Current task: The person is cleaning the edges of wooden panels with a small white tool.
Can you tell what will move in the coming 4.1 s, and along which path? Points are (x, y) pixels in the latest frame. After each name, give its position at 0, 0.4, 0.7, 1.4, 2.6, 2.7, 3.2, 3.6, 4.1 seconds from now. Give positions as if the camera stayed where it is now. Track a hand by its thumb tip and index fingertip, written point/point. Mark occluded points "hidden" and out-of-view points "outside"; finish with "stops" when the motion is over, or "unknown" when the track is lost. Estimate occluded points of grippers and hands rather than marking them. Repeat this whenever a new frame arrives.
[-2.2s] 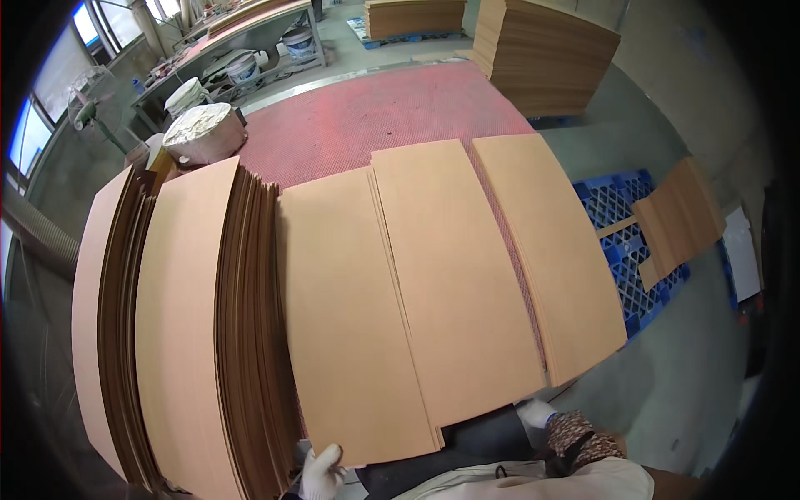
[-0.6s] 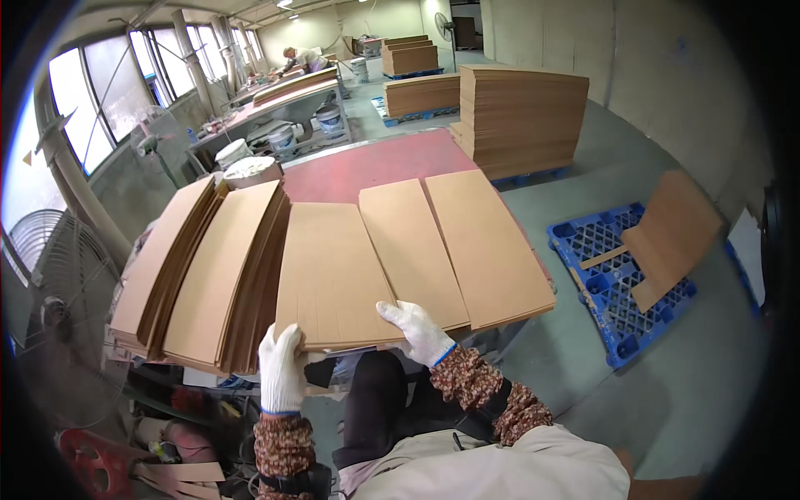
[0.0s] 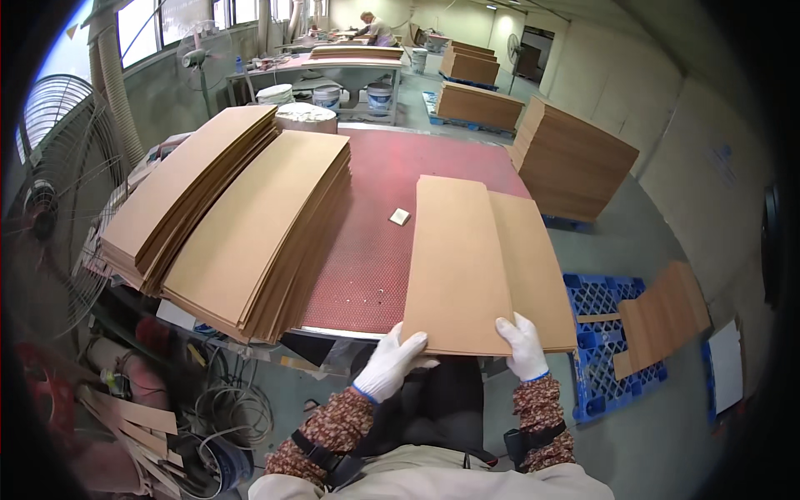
small white sanding block: (400, 216) (400, 216) (400, 216) (400, 216) (400, 216) (400, 216) (395, 222) (429, 244) (538, 379)
thin wooden panel: (456, 260) (452, 265) (444, 271) (443, 263) (449, 287) (450, 296) (450, 300) (447, 299) (433, 297)
small stack of wooden panels: (500, 269) (458, 269) (457, 273) (455, 266) (452, 291) (451, 299) (449, 299) (447, 301) (435, 300)
left hand: (425, 333)/(428, 323) (434, 343)/(411, 324) (411, 368)/(387, 326) (421, 354)/(404, 334) (412, 378)/(411, 384) (417, 379)/(420, 388) (431, 391)/(440, 394) (422, 387)/(429, 393) (401, 378)/(411, 386)
right hand: (500, 319)/(488, 310) (491, 332)/(501, 327) (473, 378)/(496, 336) (474, 365)/(492, 321) (462, 311)/(461, 304) (425, 266)/(422, 256) (399, 228)/(400, 221) (425, 256)/(429, 254) (541, 380)/(532, 383)

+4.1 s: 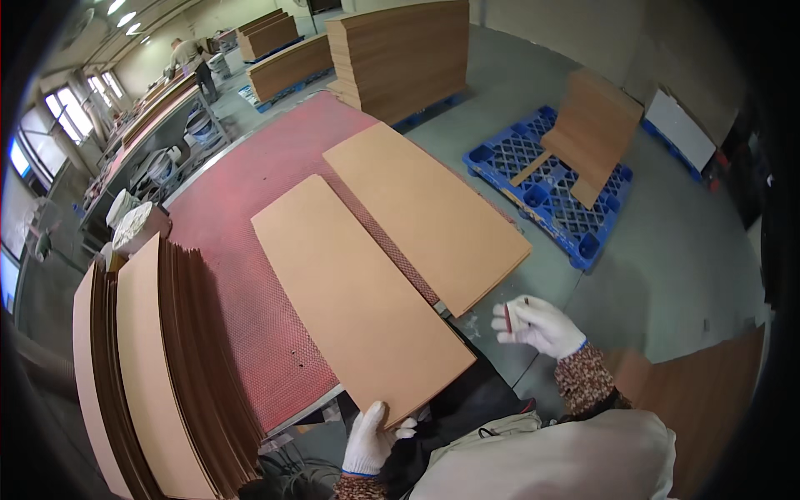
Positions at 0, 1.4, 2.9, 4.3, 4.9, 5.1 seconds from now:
small white sanding block: (508, 317) (489, 329) (324, 169) (489, 371) (468, 364) (466, 363)
thin wooden panel: (352, 294) (371, 277) stops
small stack of wooden panels: (354, 299) (372, 281) stops
left hand: (378, 403)/(396, 396) (329, 319)/(299, 307) (383, 340)/(330, 318) (360, 319)/(318, 304) stops
right hand: (514, 304)/(507, 312) (486, 333)/(500, 328) (325, 175)/(337, 172) (500, 370)/(512, 365) (478, 366)/(492, 364) (477, 366)/(493, 364)

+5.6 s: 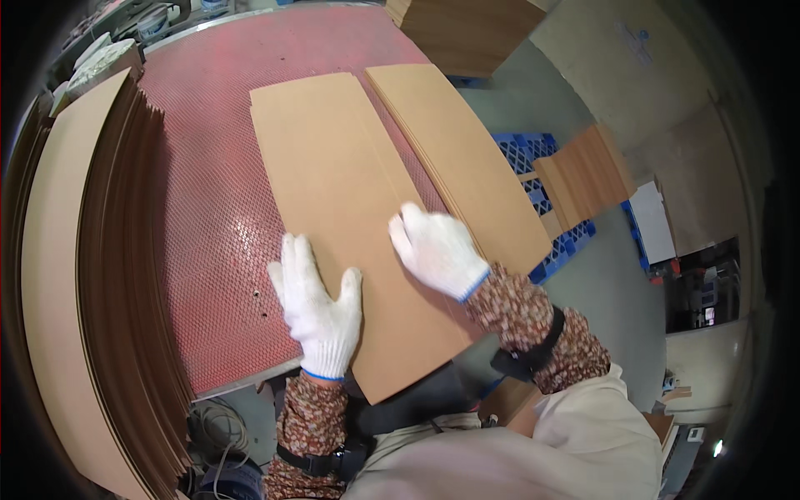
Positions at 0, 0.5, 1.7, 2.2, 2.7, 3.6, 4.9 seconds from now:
small white sanding block: (400, 217) (330, 79) (454, 344) (443, 363) (386, 226) (322, 85) (431, 371)
left hand: (345, 274)/(299, 239) (355, 297)/(304, 254) (345, 264)/(297, 233) (344, 262)/(297, 231) (341, 272)/(304, 237) (347, 283)/(309, 243) (327, 262)/(303, 233)
right hand: (397, 229)/(409, 229) (327, 84)/(337, 85) (450, 352)/(459, 347) (437, 371)/(445, 366) (382, 236)/(398, 240) (320, 92)/(330, 92) (425, 378)/(439, 378)

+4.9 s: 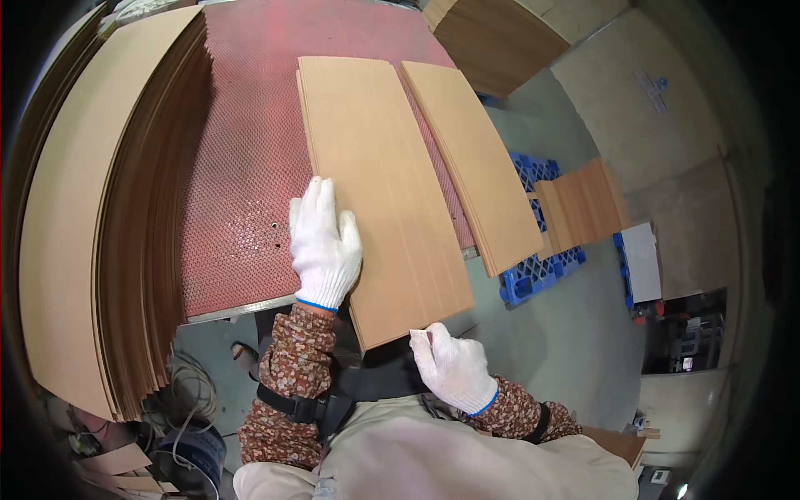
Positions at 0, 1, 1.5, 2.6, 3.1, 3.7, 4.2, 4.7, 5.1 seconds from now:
small white sanding block: (420, 335) (344, 63) (356, 83) (405, 341) (386, 249) (334, 69) (333, 64) (377, 212) (409, 366)
left hand: (341, 215)/(326, 185) (347, 247)/(332, 205) (352, 235)/(337, 196) (341, 216)/(330, 188) (346, 219)/(334, 189) (350, 242)/(336, 204) (352, 239)/(338, 201) (347, 223)/(335, 193) (340, 213)/(331, 188)
right hand: (413, 341)/(427, 344) (340, 65)/(350, 69) (352, 86)/(362, 94) (403, 347)/(413, 346) (379, 255)/(394, 262) (330, 68)/(341, 74) (330, 66)/(341, 71) (369, 219)/(383, 226) (406, 370)/(414, 369)

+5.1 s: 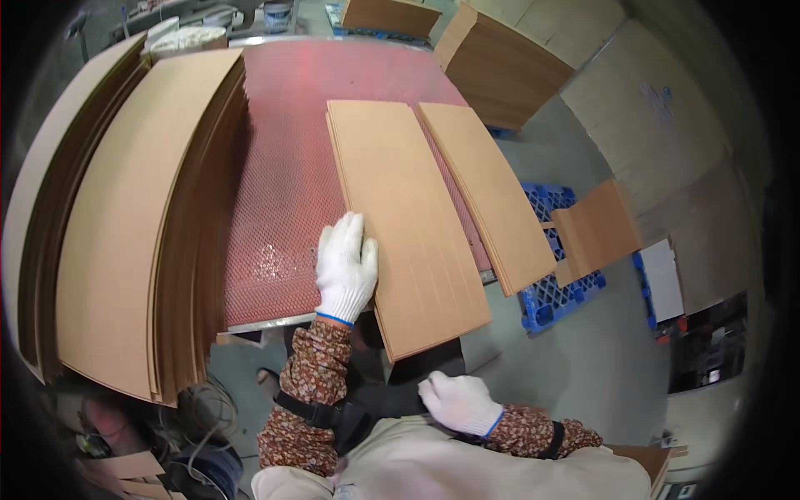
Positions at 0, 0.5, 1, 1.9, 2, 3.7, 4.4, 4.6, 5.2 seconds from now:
small white sanding block: (429, 381) (471, 308) (476, 301) (486, 285) (481, 286) (472, 328) (508, 300) (505, 293) (513, 315)
thin wooden panel: (402, 219) (383, 218) (380, 219) (350, 209) (337, 205) (128, 188) stops
small stack of wooden panels: (402, 224) (402, 224) (402, 224) (402, 224) (402, 224) (413, 218) (417, 216) stops
left hand: (366, 240)/(357, 217) (378, 329)/(365, 301) (365, 332)/(352, 316) (322, 352)/(320, 315) (308, 364)/(305, 323) (400, 322)/(397, 326) (440, 321)/(422, 342) (411, 293)/(388, 286) (412, 222)/(379, 195)
right hand: (426, 385)/(434, 384) (469, 307)/(474, 310) (432, 316)/(430, 324) (493, 271)/(465, 254) (489, 272)/(459, 254) (468, 331)/(460, 335) (507, 301)/(513, 311) (504, 298)/(512, 302) (509, 323)/(512, 316)

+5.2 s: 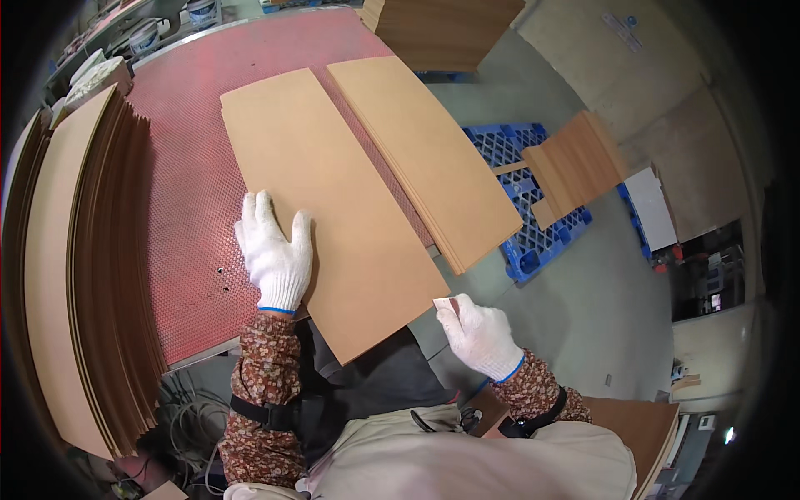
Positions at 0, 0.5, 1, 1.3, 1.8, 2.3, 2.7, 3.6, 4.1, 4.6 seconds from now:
small white sanding block: (445, 305) (437, 285) (335, 118) (312, 77) (322, 90) (421, 245) (455, 328) (328, 132) (295, 70) (311, 85)
left hand: (302, 216)/(262, 195) (305, 224)/(265, 197) (312, 239)/(267, 206) (322, 248)/(273, 212) (314, 239)/(270, 204) (308, 225)/(267, 196) (306, 223)/(268, 197) (305, 233)/(264, 204) (313, 244)/(272, 207) (312, 234)/(274, 203)
right hand: (439, 316)/(445, 306) (431, 294)/(447, 296) (332, 121)/(347, 130) (310, 78)/(320, 85) (317, 91)/(331, 99) (415, 254)/(422, 246) (450, 335)/(455, 328) (324, 136)/(341, 147) (290, 74)/(303, 78) (306, 92)/(318, 96)

